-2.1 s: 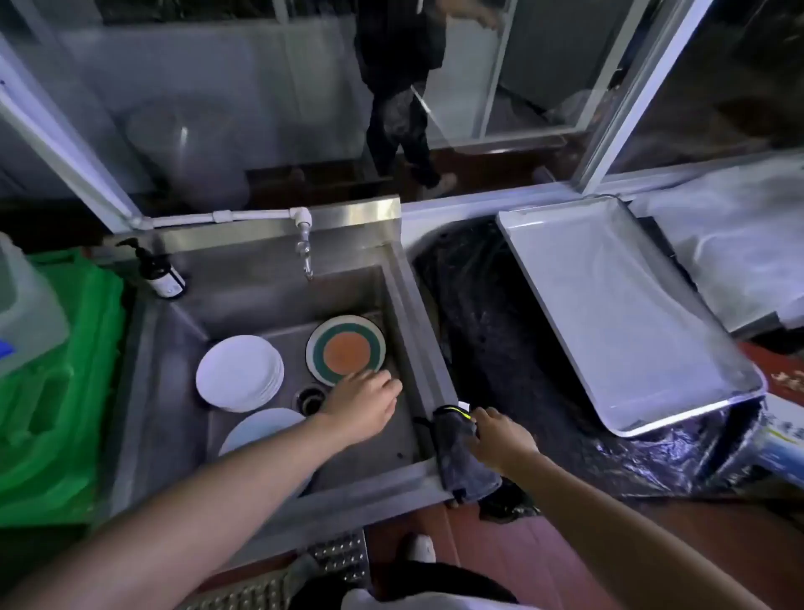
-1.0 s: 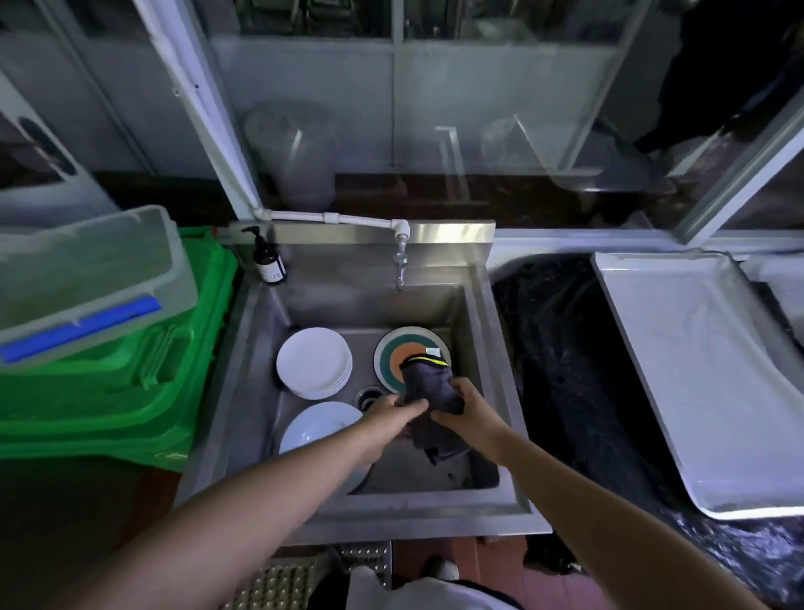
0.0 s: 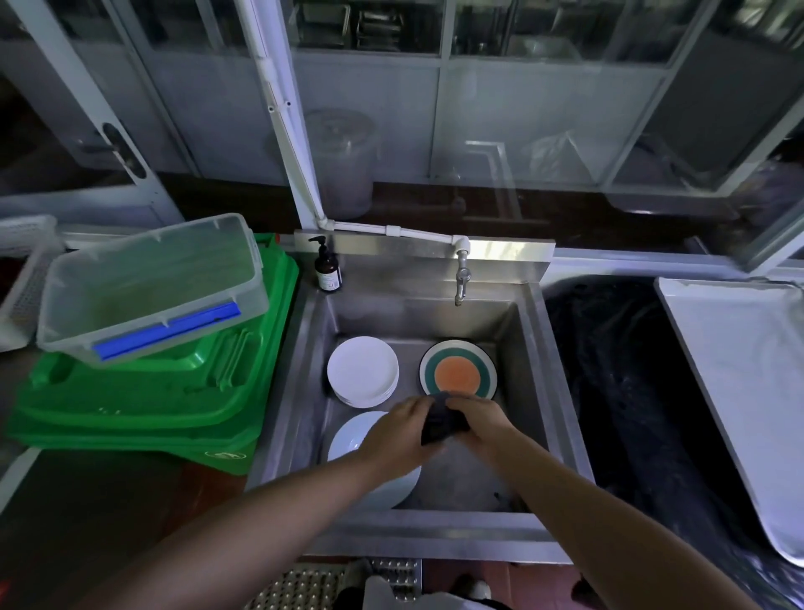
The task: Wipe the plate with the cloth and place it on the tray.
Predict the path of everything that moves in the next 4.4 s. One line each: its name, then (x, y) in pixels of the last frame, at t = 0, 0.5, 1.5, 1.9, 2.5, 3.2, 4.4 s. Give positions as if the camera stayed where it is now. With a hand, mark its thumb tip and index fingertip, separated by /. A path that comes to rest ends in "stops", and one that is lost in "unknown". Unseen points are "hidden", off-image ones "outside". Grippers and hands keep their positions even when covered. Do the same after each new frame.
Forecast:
dark grey cloth with yellow trim: (441, 420) (472, 429) (433, 412) (418, 408) (433, 420) (491, 430) (480, 392)
small white plate: (362, 369) (362, 369) (362, 369) (362, 365) (360, 368) (419, 396) (489, 408)
left hand: (444, 442)/(438, 408) (452, 407)/(456, 399) (351, 396)/(351, 400) (351, 384)/(350, 384) (349, 384)/(345, 384) (393, 398)/(397, 386) (446, 380)/(461, 380)
right hand: (449, 409)/(441, 403) (460, 419)/(464, 407) (439, 401)/(440, 400) (427, 403)/(423, 398) (443, 413)/(439, 408) (499, 420)/(499, 416) (476, 415)/(476, 378)

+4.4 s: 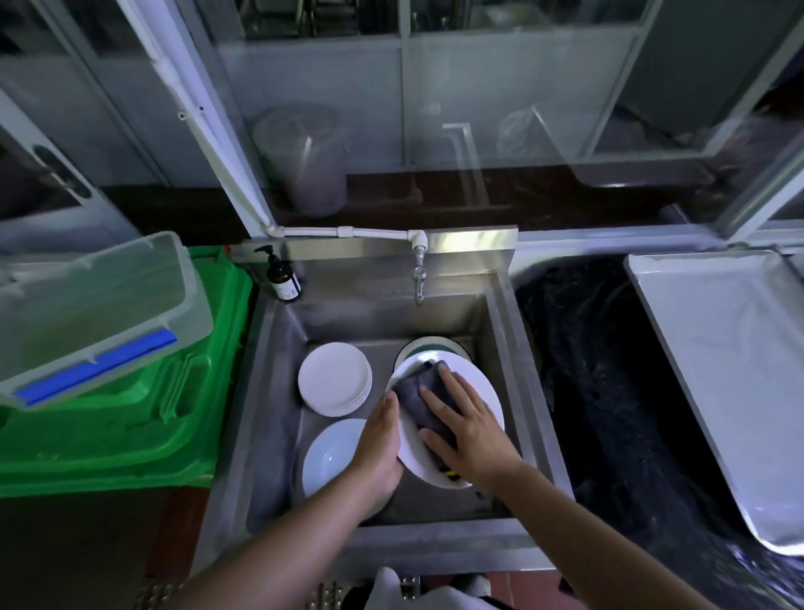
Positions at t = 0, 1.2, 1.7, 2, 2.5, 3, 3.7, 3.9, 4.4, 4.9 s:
dark grey cloth with yellow trim: (428, 405) (410, 363) (419, 363) (411, 354) (440, 351) (462, 360) (411, 380) (422, 371) (439, 367) (462, 358)
small white plate: (446, 416) (417, 397) (425, 404) (432, 386) (427, 381) (430, 388) (424, 394) (422, 394) (420, 379) (420, 364)
left hand: (393, 394)/(412, 392) (373, 365)/(394, 363) (378, 371)/(401, 372) (384, 356)/(404, 354) (383, 351)/(405, 352) (384, 360)/(407, 361) (374, 363)/(399, 364) (372, 365)/(394, 364) (374, 358)/(397, 354) (374, 341)/(396, 342)
right hand: (424, 431)/(424, 390) (407, 388)/(399, 352) (413, 381)/(416, 345) (396, 373)/(401, 337) (439, 370)/(437, 332) (451, 372)/(457, 343) (405, 413)/(400, 373) (424, 402)/(412, 363) (433, 387)/(425, 350) (452, 376)/(452, 338)

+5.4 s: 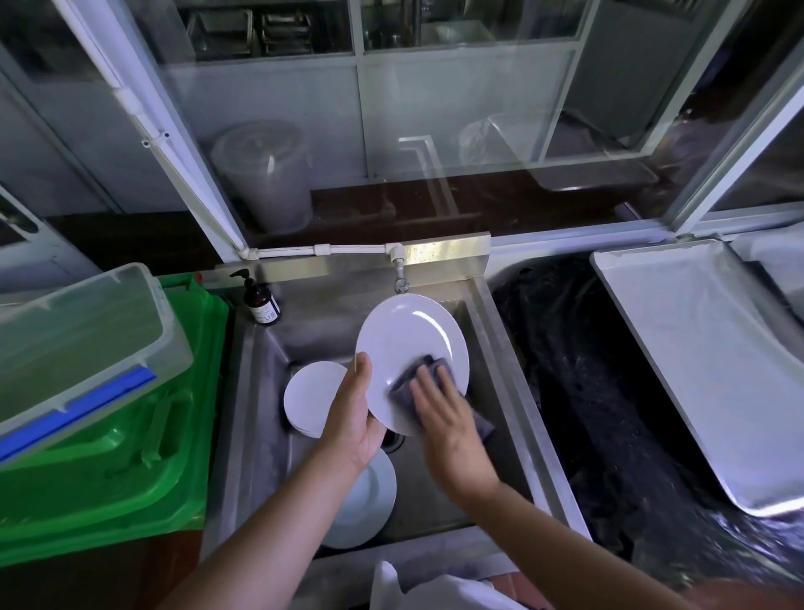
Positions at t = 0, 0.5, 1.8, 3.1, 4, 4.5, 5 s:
dark grey cloth with yellow trim: (430, 391) (418, 404) (423, 377) (414, 370) (400, 417) (408, 404) (415, 401)
small white plate: (412, 365) (411, 366) (424, 395) (430, 415) (400, 382) (395, 383) (396, 408)
left hand: (367, 344)/(390, 351) (366, 345)/(393, 356) (371, 361)/(404, 367) (373, 380)/(403, 377) (346, 360)/(383, 367) (341, 372)/(375, 381) (390, 445)/(402, 412)
right hand: (427, 420)/(415, 380) (418, 440)/(404, 400) (419, 403)/(401, 372) (415, 388)/(391, 355) (401, 443)/(397, 395) (423, 424)/(409, 403) (433, 421)/(416, 397)

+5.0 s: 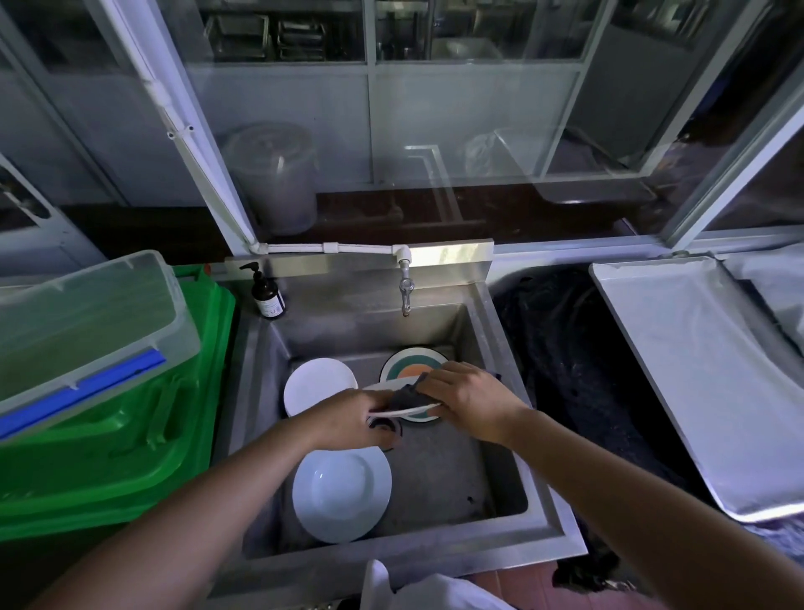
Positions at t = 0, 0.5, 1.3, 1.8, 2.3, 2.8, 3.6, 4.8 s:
dark grey cloth with yellow trim: (420, 392) (444, 342) (383, 392) (437, 370) (430, 339) (420, 351) (425, 341) (431, 362)
small white plate: (401, 399) (405, 407) (398, 377) (389, 371) (403, 387) (409, 403) (411, 391) (399, 364)
left hand: (394, 434)/(406, 403) (400, 394)/(401, 405) (360, 354)/(391, 362) (349, 347)/(377, 351) (378, 366)/(397, 368) (378, 377)/(401, 375) (378, 360)/(404, 366) (353, 341)/(393, 350)
right hand: (436, 412)/(420, 389) (450, 353)/(442, 319) (394, 416)/(367, 400) (447, 394)/(437, 353) (437, 353)/(435, 317) (408, 387)/(401, 341) (409, 354)/(417, 324) (430, 393)/(429, 363)

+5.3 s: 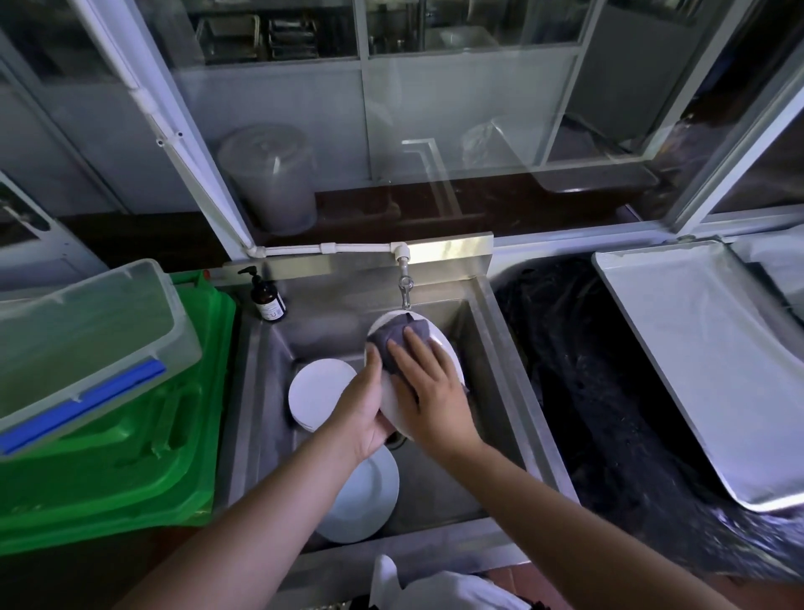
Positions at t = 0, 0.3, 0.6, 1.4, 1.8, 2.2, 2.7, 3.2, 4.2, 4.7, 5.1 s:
dark grey cloth with yellow trim: (404, 346) (422, 365) (420, 369) (442, 340) (409, 355) (440, 365) (498, 406) (593, 436) (722, 339) (737, 337) (733, 342)
small white plate: (415, 372) (389, 361) (393, 377) (421, 417) (437, 395) (418, 401) (486, 414) (546, 421) (635, 327) (633, 292) (634, 302)
left hand: (373, 341)/(413, 351) (333, 336)/(388, 341) (366, 350)/(400, 357) (389, 369)/(401, 378) (380, 357)/(410, 365) (358, 363)/(385, 375) (446, 391)/(475, 401) (543, 419)/(554, 421) (659, 334)/(642, 313) (661, 302)/(641, 291) (665, 310)/(649, 302)
right hand: (398, 374)/(395, 339) (411, 404)/(421, 363) (438, 397)/(421, 365) (449, 353)/(443, 318) (410, 390)/(396, 354) (448, 400)/(430, 366) (499, 455)/(489, 406) (628, 475)/(598, 449) (771, 391)/(731, 348) (773, 370)/(746, 339) (762, 369)/(743, 341)

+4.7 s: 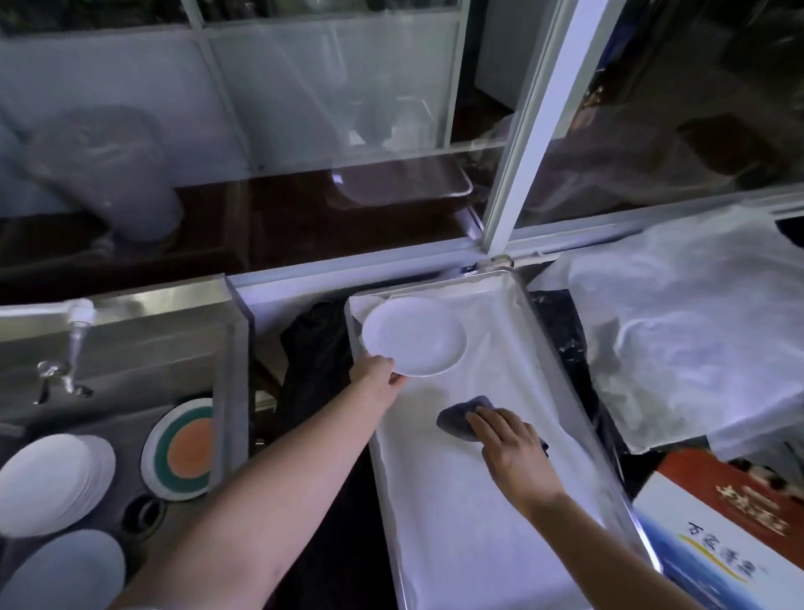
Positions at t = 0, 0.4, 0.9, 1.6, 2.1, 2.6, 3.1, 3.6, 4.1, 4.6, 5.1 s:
dark grey cloth with yellow trim: (467, 419) (471, 421) (457, 434) (186, 587) outside (35, 574) (63, 550) (84, 545) (91, 550) (78, 555) outside
small white plate: (43, 483) (43, 483) (43, 483) (43, 483) (43, 483) (43, 483) (43, 483) (42, 481) (42, 452) (43, 468) outside
left hand: (395, 370)/(387, 351) (408, 376)/(402, 361) (397, 387)/(405, 390) outside outside outside (14, 542)/(39, 531) (2, 505)/(16, 510) (3, 475)/(23, 464) outside/(14, 465) outside
right hand: (500, 464)/(473, 424) (498, 457)/(478, 421) (483, 477)/(462, 437) outside/(200, 563) outside (53, 582)/(55, 549) (70, 565)/(81, 536) (89, 558)/(102, 528) (96, 564)/(106, 540) (86, 567)/(95, 543) outside

